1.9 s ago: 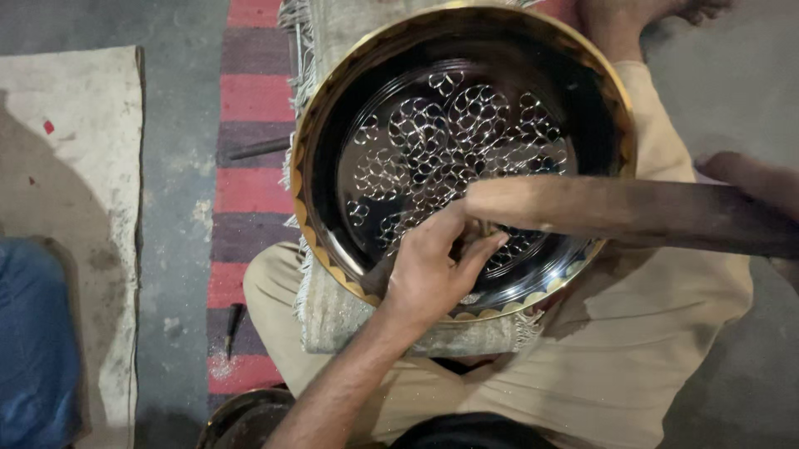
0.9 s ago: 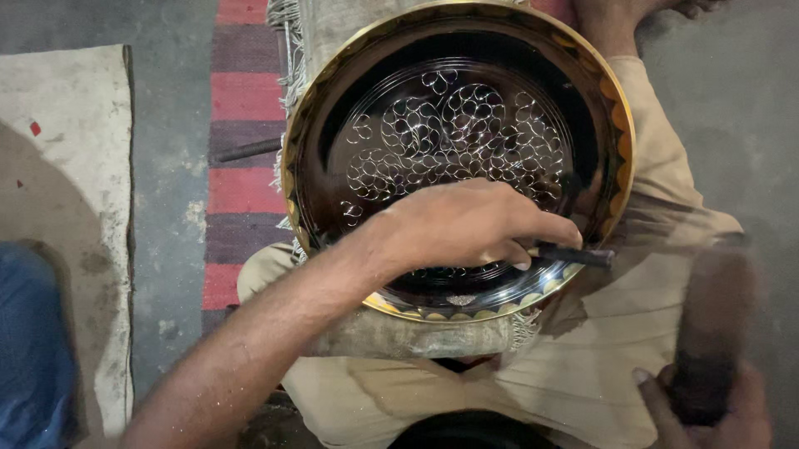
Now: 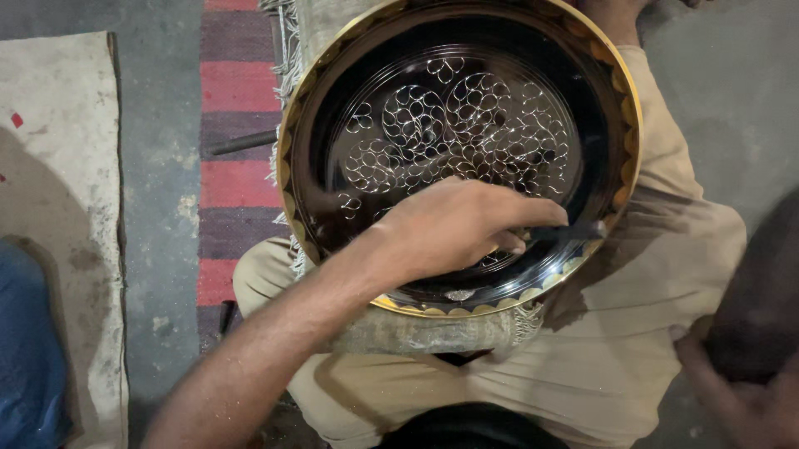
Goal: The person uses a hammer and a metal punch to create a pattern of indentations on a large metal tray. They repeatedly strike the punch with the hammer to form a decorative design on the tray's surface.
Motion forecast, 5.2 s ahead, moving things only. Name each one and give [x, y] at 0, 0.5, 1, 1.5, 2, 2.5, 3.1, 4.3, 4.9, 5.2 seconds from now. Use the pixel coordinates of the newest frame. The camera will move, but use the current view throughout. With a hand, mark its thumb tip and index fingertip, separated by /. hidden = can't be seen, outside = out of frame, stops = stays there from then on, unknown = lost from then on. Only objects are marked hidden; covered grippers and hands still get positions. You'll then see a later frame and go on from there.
wooden mallet stick: [762, 299] [667, 214] [692, 183] [698, 269] [687, 160] [717, 100] [637, 179] [640, 127] [685, 276] [687, 284]
metal punch: [564, 232] [500, 202] [500, 208] [562, 226] [398, 175] [449, 163] [465, 175] [486, 180] [571, 228] [576, 232]
large black gold-rimmed metal tray: [458, 150] [458, 150] [458, 150] [458, 150] [477, 144] [490, 135] [503, 133] [501, 145] stops
left hand: [506, 248]/[567, 215] [507, 229]/[498, 182] [511, 229]/[505, 183] [522, 241]/[565, 205] [424, 206]/[409, 156] [473, 203]/[448, 154] [488, 192]/[456, 154] [502, 200]/[478, 152] [524, 233]/[576, 207] [534, 228]/[584, 218]
right hand: [675, 346]/[714, 301] [716, 273]/[727, 224] [714, 237]/[707, 190] [694, 328]/[729, 286] [607, 256]/[663, 215] [628, 207]/[696, 167] [632, 258]/[681, 197] [665, 206]/[685, 165] [628, 340]/[673, 309] [632, 318]/[688, 301]

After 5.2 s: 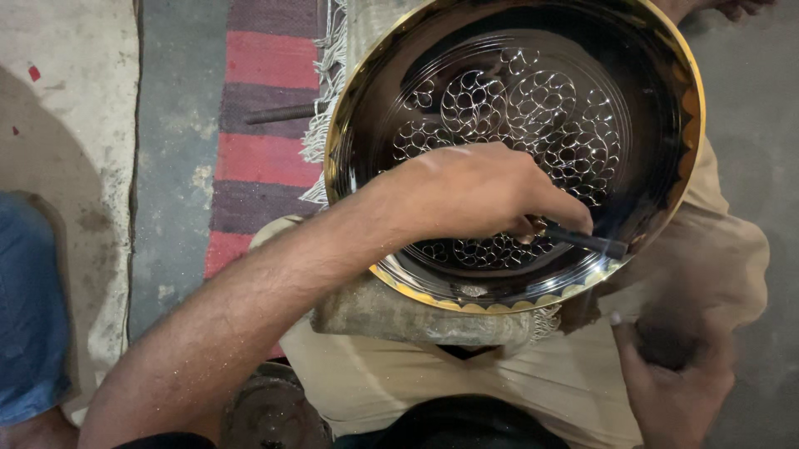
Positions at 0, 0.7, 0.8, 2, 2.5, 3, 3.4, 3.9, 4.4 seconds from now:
wooden mallet stick: [680, 299] [701, 321] [731, 331] [591, 186] [553, 168] [615, 155] [734, 178] [720, 275] [701, 309]
metal punch: [578, 238] [579, 245] [577, 229] [447, 237] [445, 237] [465, 206] [444, 166] [574, 223] [574, 240]
large black gold-rimmed metal tray: [514, 145] [514, 145] [514, 145] [514, 145] [514, 145] [514, 145] [530, 140] [512, 140] [512, 140]
left hand: [537, 231]/[588, 225] [546, 225]/[591, 231] [540, 219]/[592, 213] [479, 219]/[466, 202] [473, 210]/[455, 202] [497, 201]/[473, 185] [472, 200]/[442, 156] [529, 235]/[581, 203] [532, 229]/[585, 220]
right hand: [623, 327]/[680, 316] [624, 320]/[664, 319] [638, 328]/[688, 317] [682, 170]/[705, 151] [667, 142]/[690, 117] [670, 166]/[694, 134] [657, 237]/[696, 202] [625, 328]/[660, 316] [619, 328]/[670, 327]

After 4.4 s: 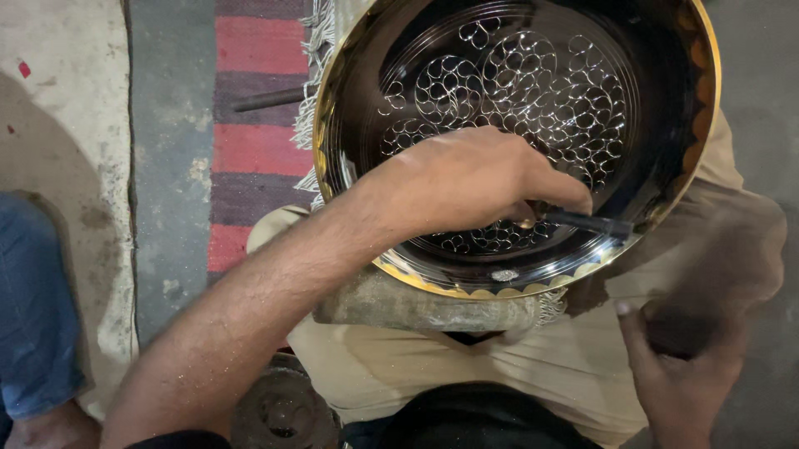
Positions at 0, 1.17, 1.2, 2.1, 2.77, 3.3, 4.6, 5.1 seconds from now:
wooden mallet stick: [712, 287] [638, 129] [668, 123] [749, 221] [752, 329] [768, 314] [630, 155] [677, 199]
metal punch: [581, 221] [408, 190] [398, 190] [576, 176] [595, 216] [582, 201] [473, 196] [541, 178]
left hand: [538, 211]/[592, 200] [454, 192]/[423, 179] [448, 192]/[417, 178] [544, 203]/[580, 151] [543, 207]/[610, 202] [538, 215]/[586, 183] [502, 197]/[477, 181] [531, 205]/[539, 158]
right hand: [627, 308]/[680, 306] [652, 198]/[664, 158] [646, 203]/[659, 158] [672, 297]/[708, 290] [656, 322]/[701, 320] [671, 304]/[713, 281] [706, 197]/[722, 173] [721, 262]/[738, 238]

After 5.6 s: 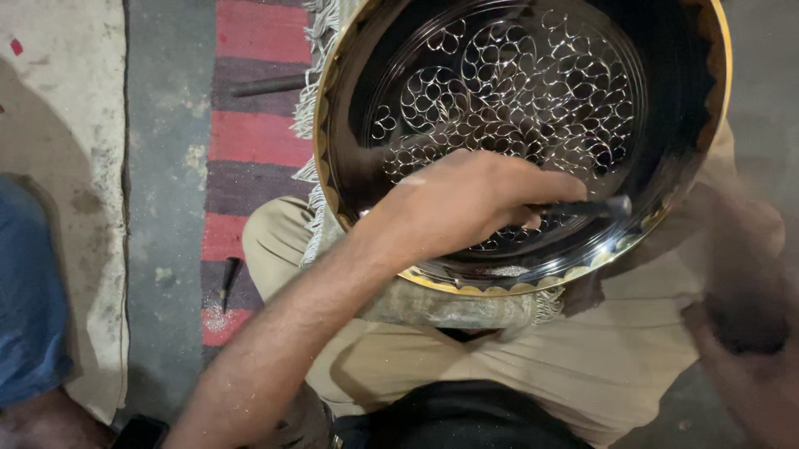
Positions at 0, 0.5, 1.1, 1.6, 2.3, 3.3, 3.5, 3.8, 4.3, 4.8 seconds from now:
wooden mallet stick: [743, 274] [714, 250] [738, 137] [663, 153] [618, 163] [710, 215] [707, 259] [666, 276] [679, 197] [734, 310]
metal punch: [582, 207] [572, 208] [549, 184] [505, 187] [468, 216] [570, 196] [577, 216] [581, 237] [516, 185] [555, 216]
left hand: [531, 221]/[583, 190] [521, 222]/[564, 193] [524, 211]/[543, 164] [510, 203]/[506, 160] [504, 203]/[480, 192] [540, 219]/[570, 174] [535, 225]/[587, 195] [545, 230]/[591, 219] [512, 218]/[525, 163] [518, 231]/[559, 199]
right hand: [686, 305]/[714, 286] [683, 301]/[715, 276] [733, 230]/[708, 222] [725, 202]/[712, 197] [717, 189]/[713, 175] [719, 306]/[742, 281] [693, 323]/[731, 298] [649, 318]/[703, 295] [598, 271]/[642, 243] [645, 293]/[709, 268]

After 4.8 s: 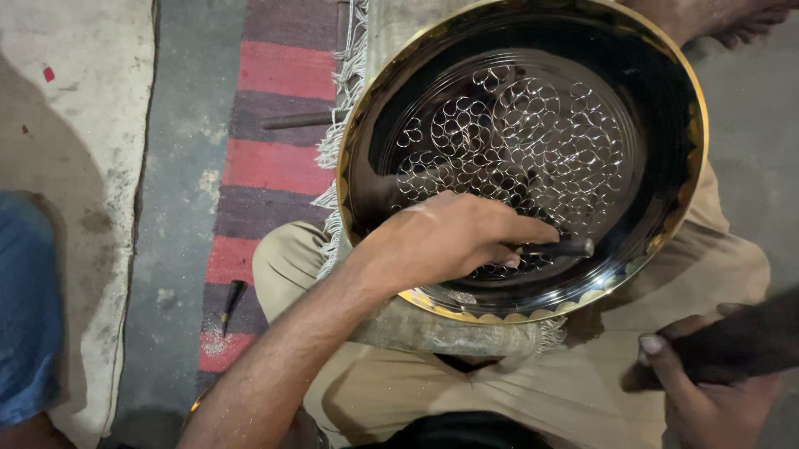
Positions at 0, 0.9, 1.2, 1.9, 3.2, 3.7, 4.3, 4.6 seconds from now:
wooden mallet stick: [730, 349] [636, 188] [595, 213] [681, 135] [655, 322] [651, 303] [672, 203] [610, 192]
metal punch: [552, 249] [483, 219] [444, 252] [489, 228] [555, 265] [531, 236] [504, 227] [468, 234]
left hand: [515, 264]/[555, 234] [485, 241]/[476, 207] [471, 244]/[450, 241] [497, 250]/[486, 206] [513, 273]/[559, 249] [509, 262]/[532, 216] [495, 250]/[501, 210] [479, 250]/[467, 215]
right hand: [642, 331]/[703, 306] [679, 252]/[676, 220] [659, 232]/[649, 200] [675, 232]/[658, 198] [652, 369]/[689, 352] [634, 358]/[688, 317] [671, 260]/[664, 233] [677, 235]/[650, 205]

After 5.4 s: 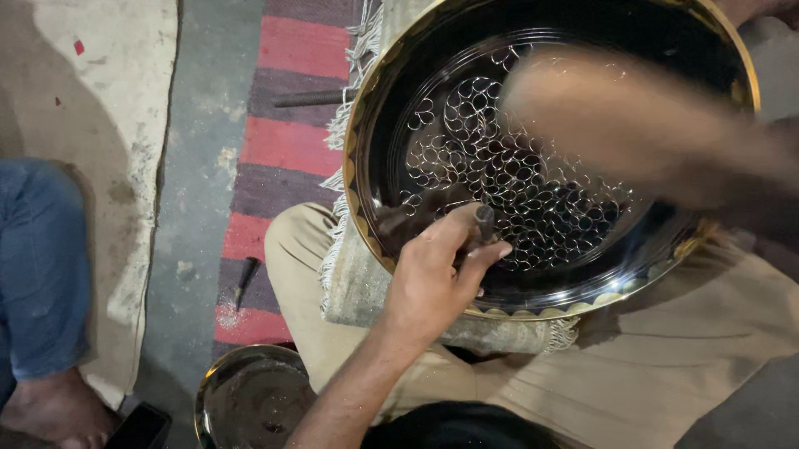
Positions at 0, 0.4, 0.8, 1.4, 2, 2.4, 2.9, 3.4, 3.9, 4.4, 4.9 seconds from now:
wooden mallet stick: [662, 140] [651, 208] [719, 331] [659, 281] [664, 196] [579, 176] [604, 115] [667, 239] [704, 341] [717, 354] [659, 211]
metal punch: [486, 226] [503, 239] [565, 272] [518, 224] [505, 222] [454, 243] [465, 239] [513, 246] [578, 281] [542, 236] [491, 232]
left hand: [500, 249]/[481, 212] [511, 253]/[508, 222] [528, 274]/[571, 257] [512, 248]/[518, 201] [504, 249]/[500, 203] [487, 255]/[459, 238] [499, 255]/[466, 227] [521, 261]/[530, 213] [536, 284]/[592, 262] [540, 263]/[559, 207] [508, 250]/[498, 200]
right hand: [694, 226]/[680, 180] [698, 272]/[702, 223] [658, 352]/[732, 316] [658, 348]/[708, 300] [696, 250]/[694, 225] [670, 226]/[666, 201] [671, 192]/[669, 171] [713, 278]/[715, 265] [693, 393]/[729, 368] [663, 393]/[730, 369] [719, 233]/[713, 212]

